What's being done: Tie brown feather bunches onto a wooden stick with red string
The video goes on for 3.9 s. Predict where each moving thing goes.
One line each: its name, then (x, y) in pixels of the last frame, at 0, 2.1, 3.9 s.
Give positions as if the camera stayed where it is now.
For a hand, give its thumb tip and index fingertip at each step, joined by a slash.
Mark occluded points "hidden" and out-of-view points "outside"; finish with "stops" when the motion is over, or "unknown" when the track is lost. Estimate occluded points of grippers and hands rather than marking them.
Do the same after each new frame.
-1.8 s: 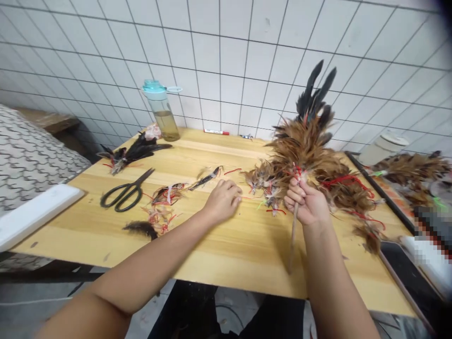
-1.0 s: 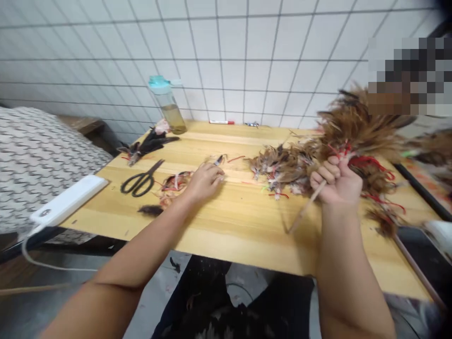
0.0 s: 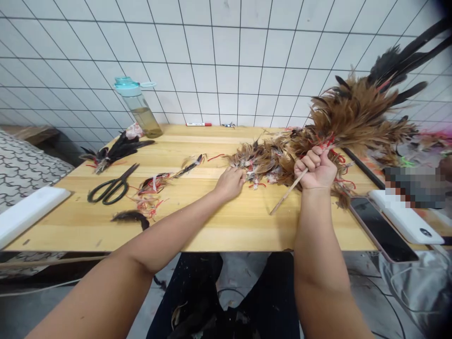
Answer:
feather duster on wooden stick: (346, 121) (319, 125) (263, 142)
strip of brown feathers: (265, 162) (256, 159) (288, 169)
left hand: (244, 180)/(243, 180) (233, 166)/(230, 165) (253, 161)/(257, 157)
right hand: (325, 144)/(322, 154) (320, 145)/(316, 153) (263, 162)/(259, 171)

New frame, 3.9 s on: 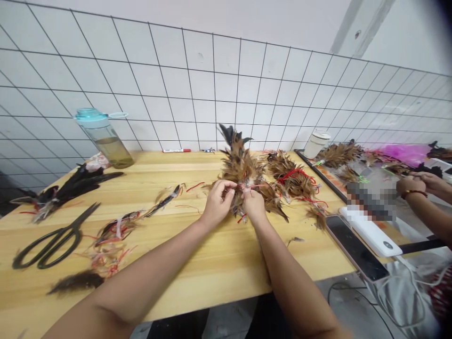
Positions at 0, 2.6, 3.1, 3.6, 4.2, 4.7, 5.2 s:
feather duster on wooden stick: (242, 169) hidden (236, 176) (240, 174) (244, 167) (231, 171) (231, 173)
long red string: (297, 175) (318, 179) (266, 144) (13, 125) (165, 212) (153, 190) (152, 191)
left hand: (233, 191)/(236, 187) (291, 172)/(292, 173) (233, 99)/(230, 93) outside (170, 154)/(163, 152) (230, 193)/(234, 191) (226, 191)/(228, 195)

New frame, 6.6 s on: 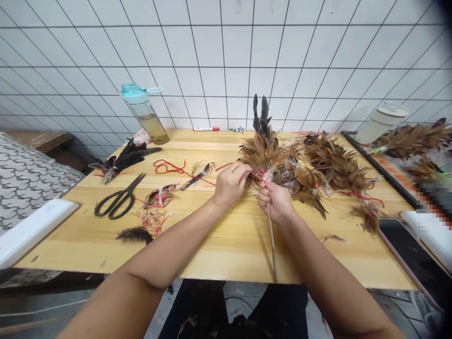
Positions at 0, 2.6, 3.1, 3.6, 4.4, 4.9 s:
feather duster on wooden stick: (264, 156) hidden hidden hidden (255, 163) (260, 162)
long red string: (182, 171) hidden hidden hidden (200, 184) (198, 184)

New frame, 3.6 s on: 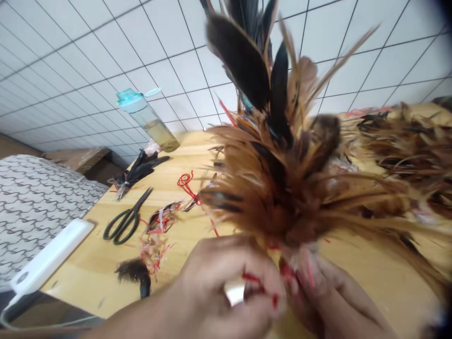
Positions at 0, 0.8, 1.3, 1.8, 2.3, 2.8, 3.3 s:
feather duster on wooden stick: hidden (277, 181) (286, 174) (285, 174) (280, 176) stops

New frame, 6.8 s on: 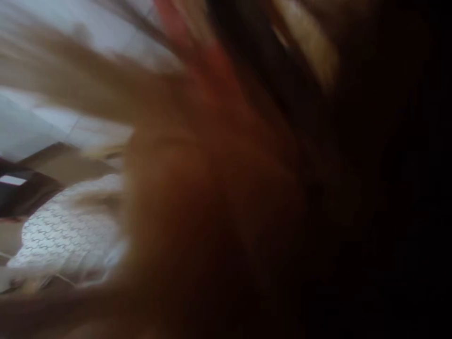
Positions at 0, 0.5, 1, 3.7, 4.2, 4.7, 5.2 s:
long red string: hidden (214, 227) (207, 234) (206, 216) (209, 215) (215, 231) (209, 234)

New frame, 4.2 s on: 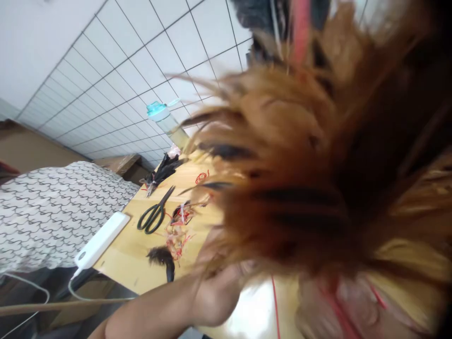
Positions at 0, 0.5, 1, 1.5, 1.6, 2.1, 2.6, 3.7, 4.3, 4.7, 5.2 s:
feather duster on wooden stick: hidden (307, 166) (311, 162) (269, 173) (253, 178) (219, 209) (213, 263) hidden hidden (322, 186) (249, 180)
long red string: (202, 179) (211, 198) (204, 205) (190, 209) (187, 210) (217, 202) (197, 265) hidden (196, 227) (194, 236) (195, 228)
left hand: (258, 300)/(273, 281) (263, 249)/(263, 249) (274, 217)/(270, 221) (277, 240)/(296, 243) (277, 237)/(294, 242) (278, 282)/(279, 282) (236, 237)/(240, 239) unknown

